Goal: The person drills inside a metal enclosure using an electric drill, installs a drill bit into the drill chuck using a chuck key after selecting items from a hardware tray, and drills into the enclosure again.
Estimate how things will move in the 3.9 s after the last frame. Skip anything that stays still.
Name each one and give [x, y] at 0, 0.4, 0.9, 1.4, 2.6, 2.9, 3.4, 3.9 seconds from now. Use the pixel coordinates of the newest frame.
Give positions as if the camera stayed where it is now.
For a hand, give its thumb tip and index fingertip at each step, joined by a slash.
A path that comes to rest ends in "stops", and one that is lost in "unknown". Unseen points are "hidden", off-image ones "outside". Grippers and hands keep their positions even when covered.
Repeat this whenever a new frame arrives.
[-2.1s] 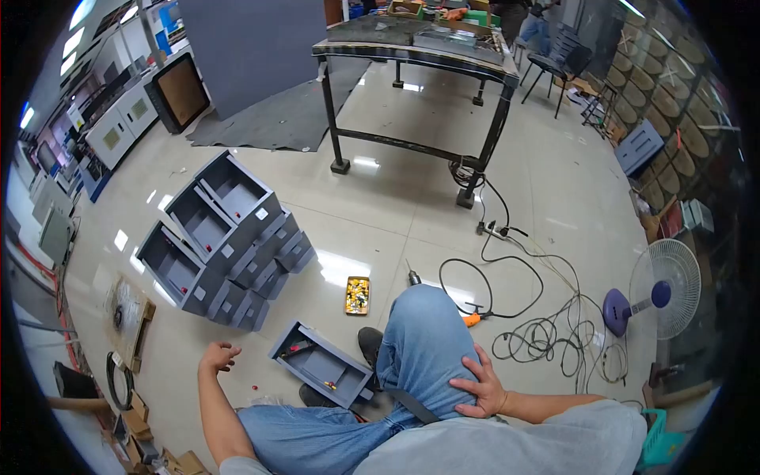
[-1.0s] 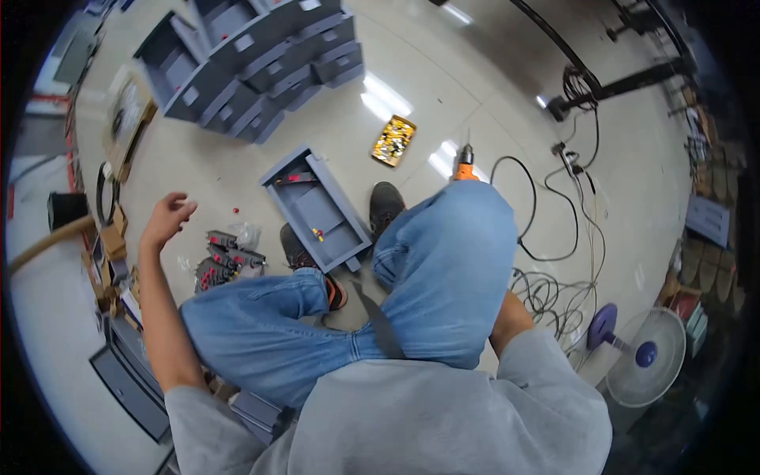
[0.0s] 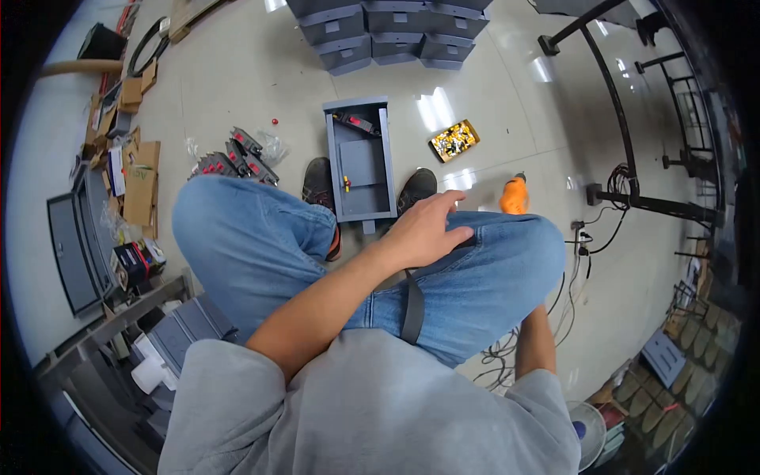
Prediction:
orange electric drill: [514, 198] [481, 171] [240, 167] [279, 156] [313, 153] [312, 155] [307, 154] [325, 142]
left hand: [468, 235]/[458, 196] [449, 175]/[453, 191] [377, 157]/[393, 161] [378, 163]/[387, 170] [370, 180]/[386, 187] [370, 181]/[387, 188] [370, 180]/[385, 186] [374, 174]/[389, 175]
right hand: [513, 239]/[518, 231] [554, 226]/[553, 190] [440, 210]/[418, 160] [427, 203]/[404, 164] [417, 207]/[391, 168] [416, 207]/[391, 168] [411, 207]/[389, 169] [404, 190]/[385, 163]

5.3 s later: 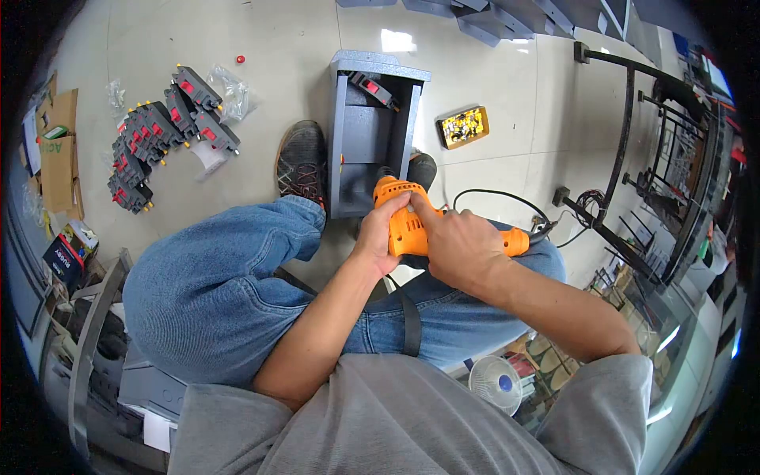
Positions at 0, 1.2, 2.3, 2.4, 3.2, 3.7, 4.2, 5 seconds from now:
orange electric drill: [410, 222] [400, 228] [506, 328] [522, 327] [578, 253] [491, 213] stops
left hand: [404, 194]/[418, 194] [397, 193]/[414, 193] [487, 267]/[488, 235] [503, 281]/[499, 233] [453, 264]/[443, 235] [435, 263]/[425, 232] [463, 262]/[454, 232] unknown
right hand: [441, 243]/[427, 198] [435, 248]/[419, 199] [483, 272]/[497, 206] [485, 273]/[506, 203] [560, 227]/[569, 217] [461, 212]/[472, 215] [476, 202]/[488, 204] [579, 436]/[604, 440]

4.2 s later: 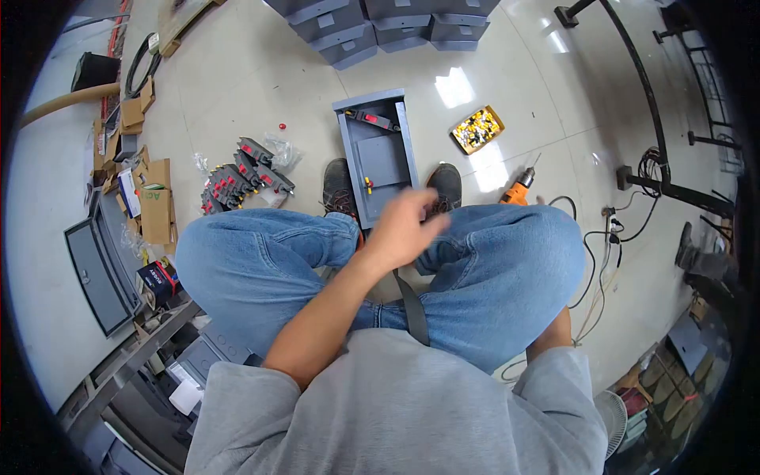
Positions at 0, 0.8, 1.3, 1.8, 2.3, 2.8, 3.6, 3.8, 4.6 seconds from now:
open gray metal enclosure: [379, 158] [379, 158] [379, 158] [379, 158] [379, 158] [379, 158] [379, 158] [379, 158] [367, 124]
right hand: [518, 201]/[534, 201] [476, 360]/[453, 318] [535, 205]/[555, 110] [594, 274]/[650, 207] [477, 351]/[542, 327] [480, 351]/[549, 327] [466, 353]/[526, 320] [466, 355]/[528, 323] [482, 357]/[541, 326]

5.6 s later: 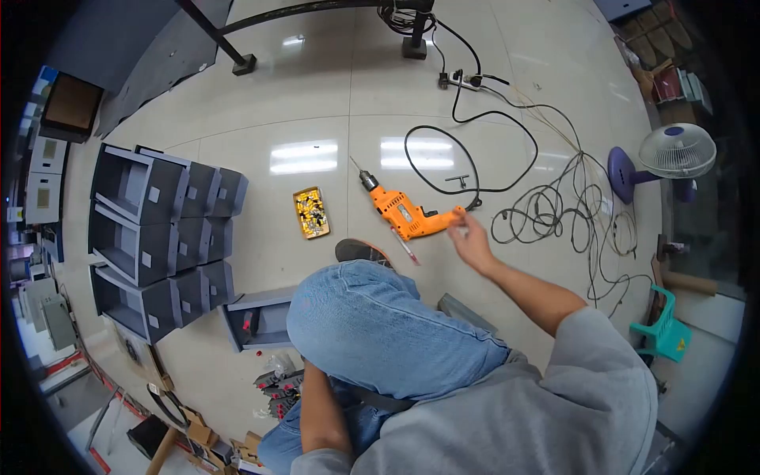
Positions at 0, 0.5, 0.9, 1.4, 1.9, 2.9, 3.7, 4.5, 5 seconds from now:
orange electric drill: [401, 213] [401, 213] [401, 213] [401, 213] hidden hidden [402, 209] [325, 211] [261, 256]
open gray metal enclosure: [261, 321] [243, 339] [235, 344] stops
black T-shaped chuck key: [458, 180] [458, 180] [458, 180] [458, 180] [458, 180] [458, 180] [458, 180] [458, 180] [434, 165]
clear plastic tube with red cap: [405, 246] [405, 246] [401, 242] [353, 342] outside hidden hidden hidden hidden
left hand: [315, 320]/[314, 325] [272, 334]/[253, 336] [311, 314]/[294, 310] [283, 298]/[270, 288] outside outside [292, 468]/[278, 471] [303, 194]/[312, 183] [215, 249]/[239, 218]
right hand: [450, 229]/[454, 210] [397, 203]/[407, 187] [401, 260]/[411, 248] [392, 202]/[394, 197] outside [228, 385]/[210, 379] [406, 225]/[421, 211] [340, 248]/[338, 200] [437, 164]/[438, 155]

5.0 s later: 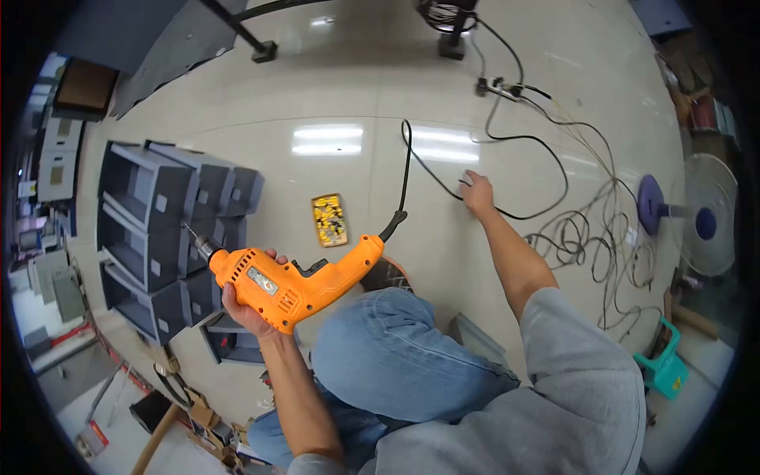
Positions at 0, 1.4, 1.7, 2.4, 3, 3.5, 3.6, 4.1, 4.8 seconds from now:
orange electric drill: [273, 289] [315, 402] [313, 387] [280, 415] [292, 402] [293, 397] [287, 401] [276, 406] [287, 394]
small yellow hardware tray: [330, 221] [330, 221] [319, 217] [268, 223] stops
black T-shaped chuck key: [464, 183] [313, 231] [283, 268] [220, 359] [245, 332] [245, 332] [251, 339] [234, 366] outside
left hand: [224, 285]/[250, 249] [312, 400]/[303, 386] [317, 386]/[302, 375] [278, 420]/[266, 403] [286, 401]/[280, 391] [290, 398]/[285, 385] [284, 401]/[278, 387] [276, 407]/[267, 390] [290, 394]/[281, 378]
right hand: [467, 181]/[469, 170] [337, 206]/[344, 207] [329, 219]/[333, 221] [320, 222]/[327, 212] [277, 311]/[269, 306] [289, 304]/[285, 299] [291, 304]/[290, 300] [275, 301]/[268, 297] [222, 351]/[223, 343]

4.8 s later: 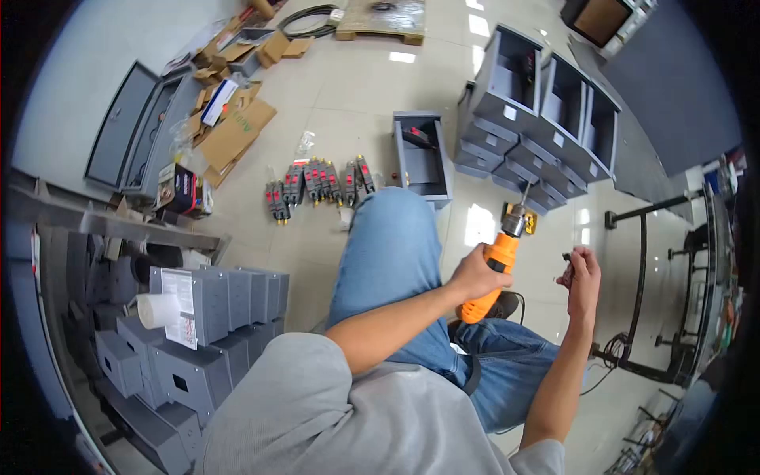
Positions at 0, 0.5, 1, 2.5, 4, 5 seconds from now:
orange electric drill: [495, 268] [489, 270] [491, 266] [510, 288] [495, 271] [490, 277]
black T-shaped chuck key: [566, 264] [590, 240] [638, 247] [613, 262] [612, 251] hidden
left hand: [508, 279]/[494, 256] [501, 280]/[491, 255] [505, 279]/[499, 257] [511, 291]/[522, 265] [506, 289]/[499, 252] [498, 294]/[494, 258]
right hand: [577, 251]/[574, 248] [577, 242]/[577, 237] [572, 240]/[572, 236] [569, 237]/[563, 232] [547, 231]/[539, 246] [544, 234]/[526, 255]

